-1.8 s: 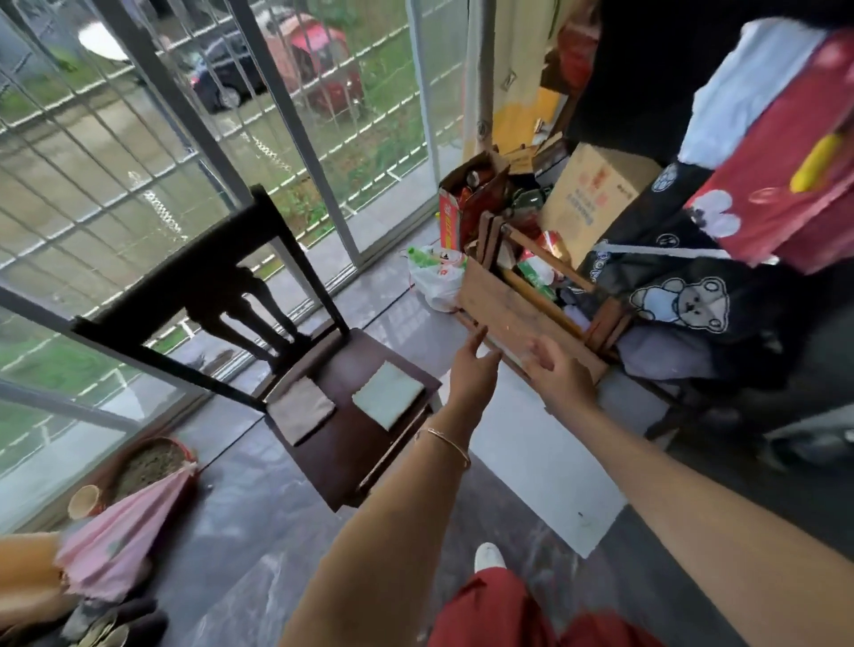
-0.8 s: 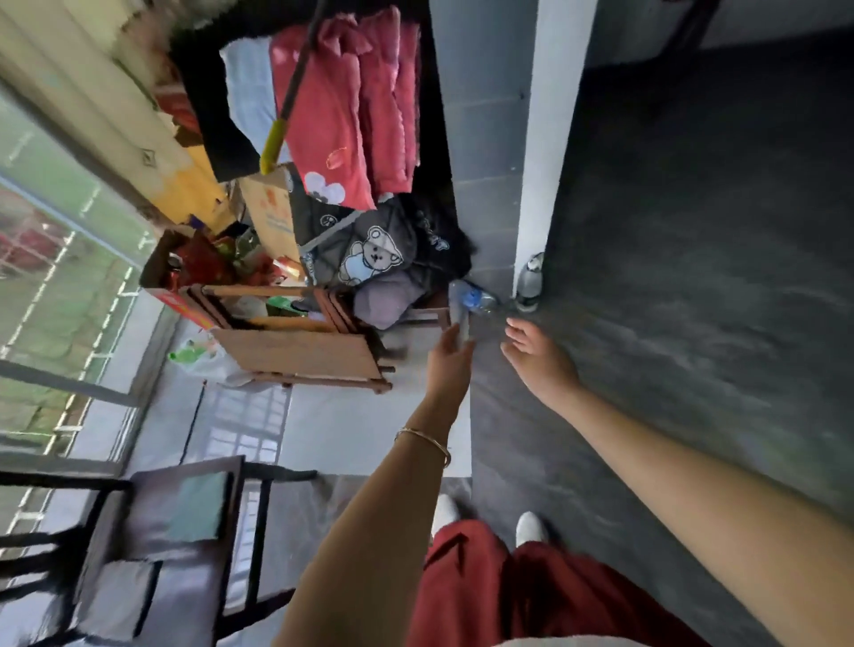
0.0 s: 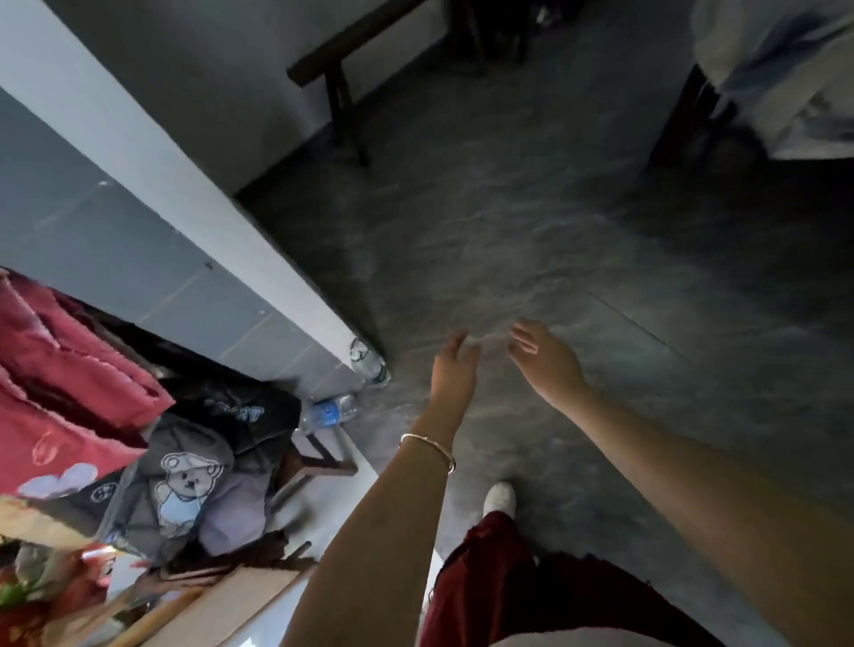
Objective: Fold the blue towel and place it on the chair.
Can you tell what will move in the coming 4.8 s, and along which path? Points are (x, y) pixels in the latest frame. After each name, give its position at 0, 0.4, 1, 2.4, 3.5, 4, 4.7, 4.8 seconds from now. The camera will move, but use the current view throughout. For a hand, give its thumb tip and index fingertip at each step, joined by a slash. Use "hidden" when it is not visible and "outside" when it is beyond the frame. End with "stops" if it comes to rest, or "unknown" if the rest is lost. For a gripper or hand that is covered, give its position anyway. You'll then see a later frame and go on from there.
left hand: (477, 347)/(468, 334) (551, 302)/(544, 291) (661, 257)/(659, 241) outside outside outside outside outside
right hand: (504, 346)/(512, 325) (575, 307)/(587, 293) (704, 258)/(716, 245) outside outside outside outside outside

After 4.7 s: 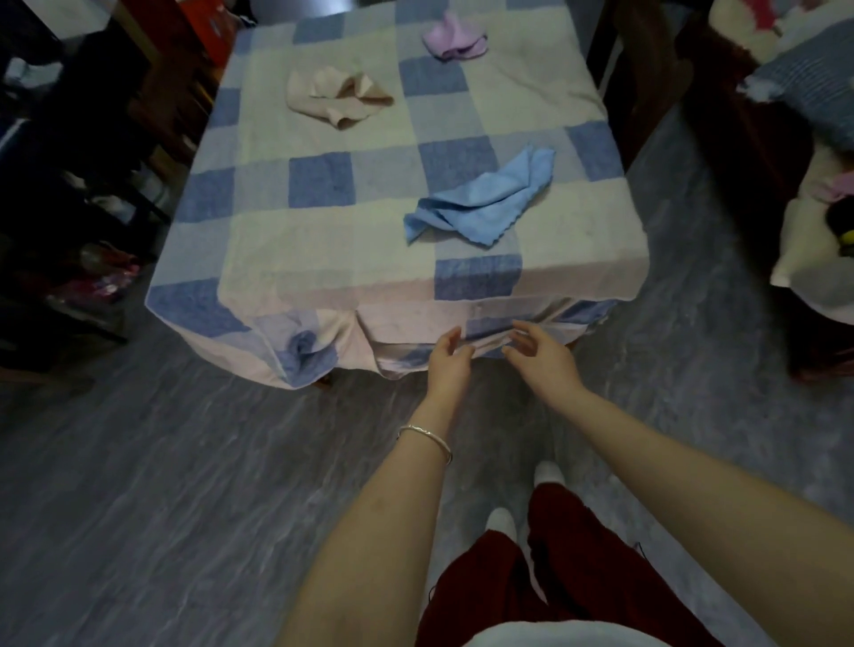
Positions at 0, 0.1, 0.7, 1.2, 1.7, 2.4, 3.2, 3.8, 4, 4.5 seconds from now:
blue towel: (483, 203) (483, 203) (483, 203) (483, 203) (478, 199) (480, 201) (481, 187) (468, 187) (467, 175) (471, 188)
left hand: (466, 349)/(456, 330) (471, 332)/(460, 316) (480, 242)/(468, 233) (473, 225)/(466, 226) (468, 216)/(458, 215) (467, 208)/(472, 202) (461, 193)/(457, 201) (404, 189)/(401, 171) (394, 182)/(393, 165) (430, 180)/(429, 185)
right hand: (504, 350)/(510, 326) (505, 330)/(512, 308) (510, 237)/(512, 219) (499, 206)/(503, 191) (485, 172)/(491, 158) (485, 183)/(495, 178) (475, 190)/(463, 187) (499, 108)/(498, 111) (508, 86)/(505, 91) (484, 115)/(487, 121)

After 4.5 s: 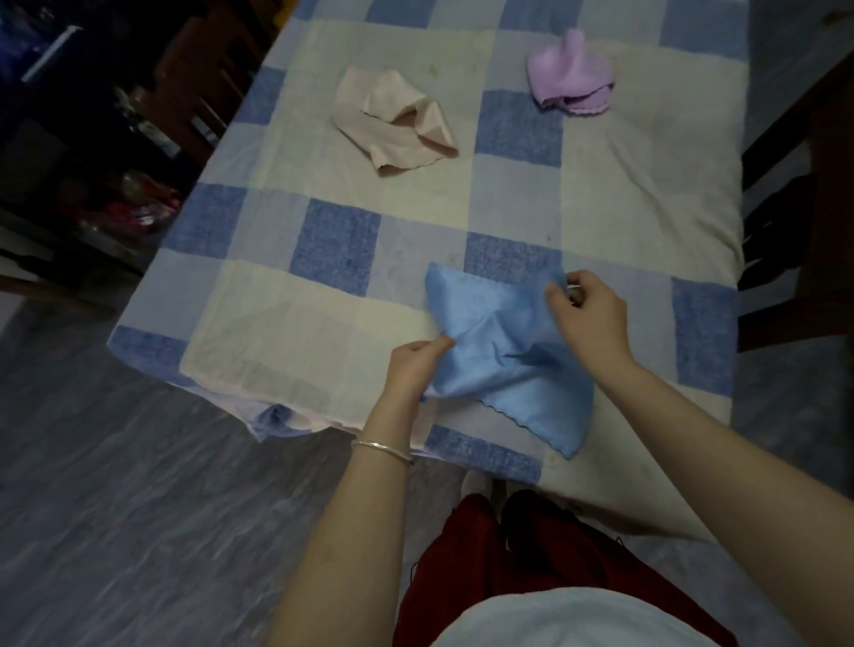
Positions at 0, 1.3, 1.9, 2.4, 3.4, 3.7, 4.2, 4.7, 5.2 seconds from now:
blue towel: (508, 352) (501, 352) (493, 360) (482, 344) (471, 325) stops
left hand: (452, 340)/(448, 349) (464, 286)/(464, 292) (493, 296)/(493, 295) (464, 291)/(477, 287) (412, 311)/(408, 318) (392, 337)/(381, 352) (444, 371)/(436, 378) (420, 366)/(424, 371) (388, 355)/(389, 370)
right hand: (554, 282)/(557, 283) (511, 283)/(517, 286) (501, 293)/(484, 278) (477, 293)/(489, 278) (530, 283)/(546, 274) (539, 302)/(560, 282) (557, 314)/(562, 313) (561, 318)/(560, 314) (575, 304)/(574, 304)

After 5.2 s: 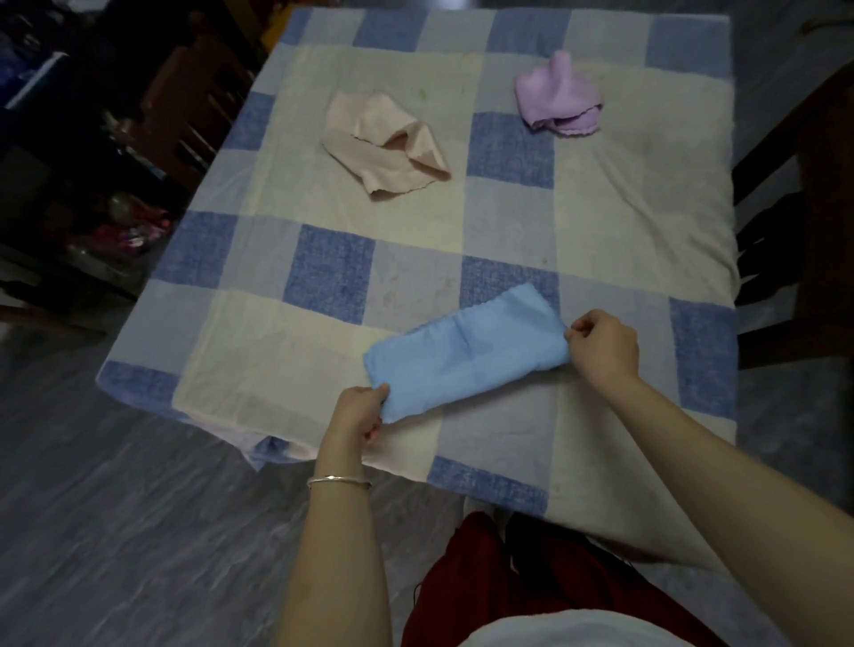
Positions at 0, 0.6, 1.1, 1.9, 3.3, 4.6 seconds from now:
blue towel: (468, 352) (469, 357) (466, 355) (471, 352) (415, 373) (435, 366)
left hand: (386, 386)/(388, 402) (385, 362)/(376, 369) (366, 350)/(362, 356) (411, 370)/(409, 362) (373, 367)/(368, 364) (379, 379)/(374, 376)
right hand: (575, 330)/(574, 329) (551, 328)/(564, 320) (538, 289)/(539, 291) (539, 340)/(555, 344) (442, 365)/(456, 340) (480, 354)/(481, 346)

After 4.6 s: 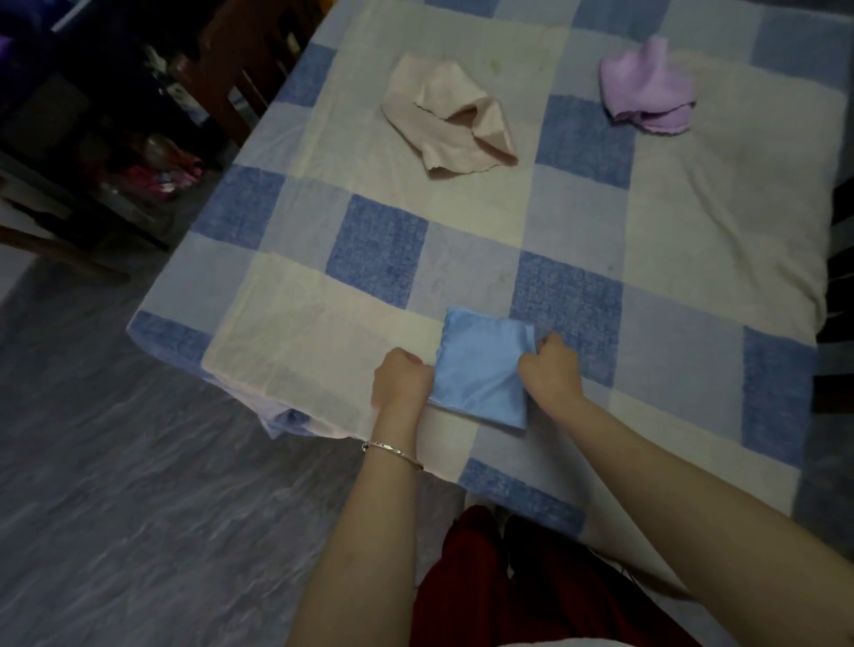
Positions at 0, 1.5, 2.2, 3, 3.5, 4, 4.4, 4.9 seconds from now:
blue towel: (482, 365) (480, 357) (459, 385) (289, 494) outside outside outside outside
left hand: (422, 372)/(416, 367) (445, 361)/(437, 366) (394, 380)/(396, 386) (242, 512)/(240, 503) outside outside outside outside
right hand: (533, 360)/(533, 351) (501, 327)/(511, 318) (483, 343)/(485, 335) (290, 441)/(302, 448) (76, 604)/(104, 610) outside outside outside

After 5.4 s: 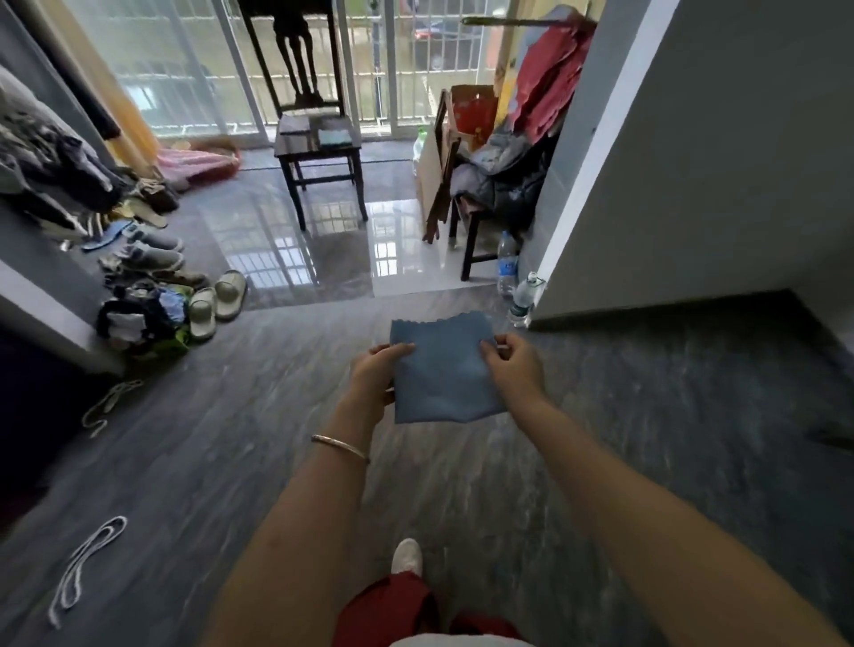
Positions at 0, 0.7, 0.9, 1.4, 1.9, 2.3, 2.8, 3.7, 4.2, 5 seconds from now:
blue towel: (446, 370) (350, 289) (343, 260) (334, 193) (303, 172) (268, 149) (256, 137) (272, 85) (266, 66) (269, 49)
left hand: (418, 350)/(410, 349) (314, 274)/(314, 274) (308, 248)/(307, 247) (302, 188)/(302, 183) (272, 167)/(270, 167) (241, 142)/(236, 141) (232, 133)/(229, 132) (250, 81)/(249, 81) (246, 61)/(245, 61) (252, 46)/(251, 46)
right hand: (482, 340)/(483, 348) (379, 261)/(381, 265) (369, 233)/(370, 238) (356, 168)/(358, 174) (320, 146)/(323, 153) (285, 125)/(291, 132) (274, 114)/(279, 121) (287, 63)/(291, 71) (280, 48)/(286, 56) (282, 32)/(284, 40)

